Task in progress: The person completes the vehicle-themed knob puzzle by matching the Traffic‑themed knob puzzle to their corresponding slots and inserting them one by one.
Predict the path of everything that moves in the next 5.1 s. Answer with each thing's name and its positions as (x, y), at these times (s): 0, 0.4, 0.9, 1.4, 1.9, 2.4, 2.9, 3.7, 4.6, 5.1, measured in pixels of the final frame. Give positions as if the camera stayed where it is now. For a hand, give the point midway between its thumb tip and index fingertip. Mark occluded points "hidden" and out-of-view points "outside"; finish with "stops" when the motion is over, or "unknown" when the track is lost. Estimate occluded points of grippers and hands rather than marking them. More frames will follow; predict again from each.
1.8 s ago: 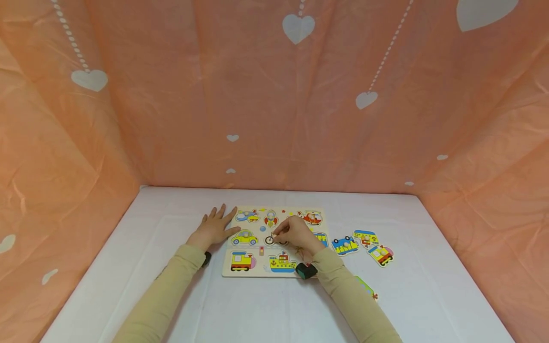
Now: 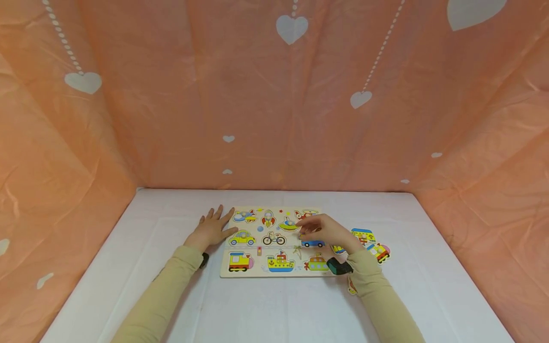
right hand: (296, 233) (312, 232) (328, 237) (338, 242) (338, 244) (339, 245) stops

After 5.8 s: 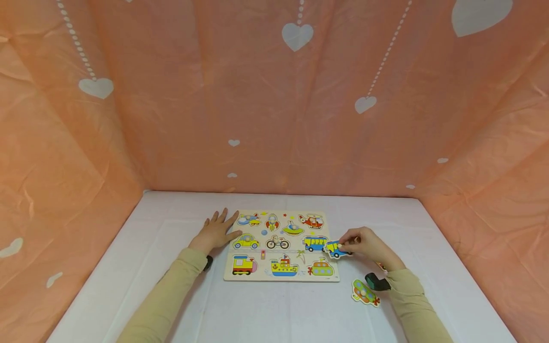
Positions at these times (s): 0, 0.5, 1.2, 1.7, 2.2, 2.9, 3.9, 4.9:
blue bus puzzle piece: (338, 250) (325, 246) (319, 244) stops
right hand: (336, 248) (322, 246) (316, 242) (313, 242) (312, 243) (312, 245) (322, 238) (360, 237)

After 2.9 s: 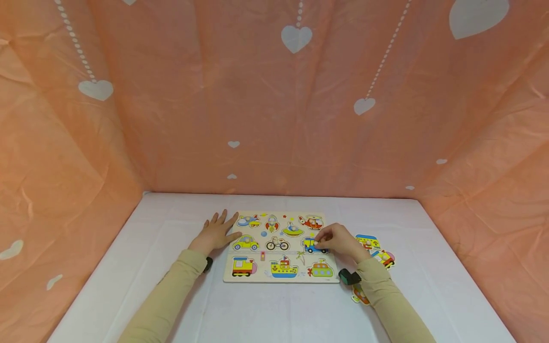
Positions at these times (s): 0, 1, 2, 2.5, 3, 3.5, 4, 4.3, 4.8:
right hand: (312, 246) (322, 239) (360, 238) (379, 244) (382, 249) (381, 257) (380, 259) (380, 259) (374, 258)

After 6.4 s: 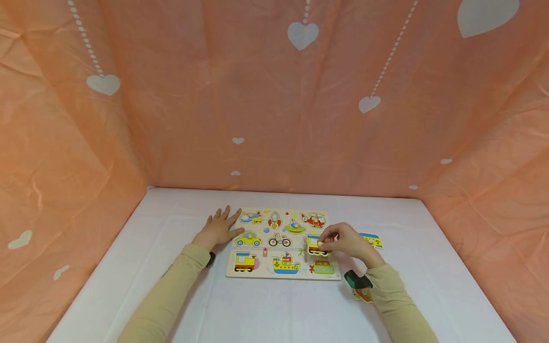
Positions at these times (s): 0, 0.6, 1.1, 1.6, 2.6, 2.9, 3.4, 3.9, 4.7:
yellow and red train puzzle piece: (317, 246) (289, 247) (271, 250) (261, 256) (246, 261) stops
right hand: (316, 247) (287, 249) (268, 253) (257, 257) (243, 262) (242, 262) (241, 263) (240, 263) (244, 260)

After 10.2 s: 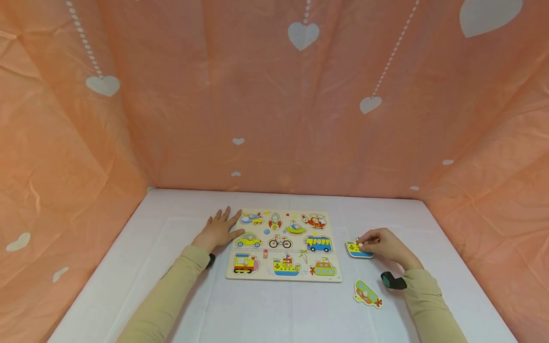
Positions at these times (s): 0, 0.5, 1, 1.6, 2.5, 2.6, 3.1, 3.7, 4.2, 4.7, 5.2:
yellow and blue ship puzzle piece: (359, 249) (346, 246) (328, 246) (309, 254) (288, 265) stops
right hand: (356, 246) (342, 244) (324, 246) (305, 253) (284, 264) (282, 265) (280, 266) (280, 266) (285, 262) (317, 251) (345, 263)

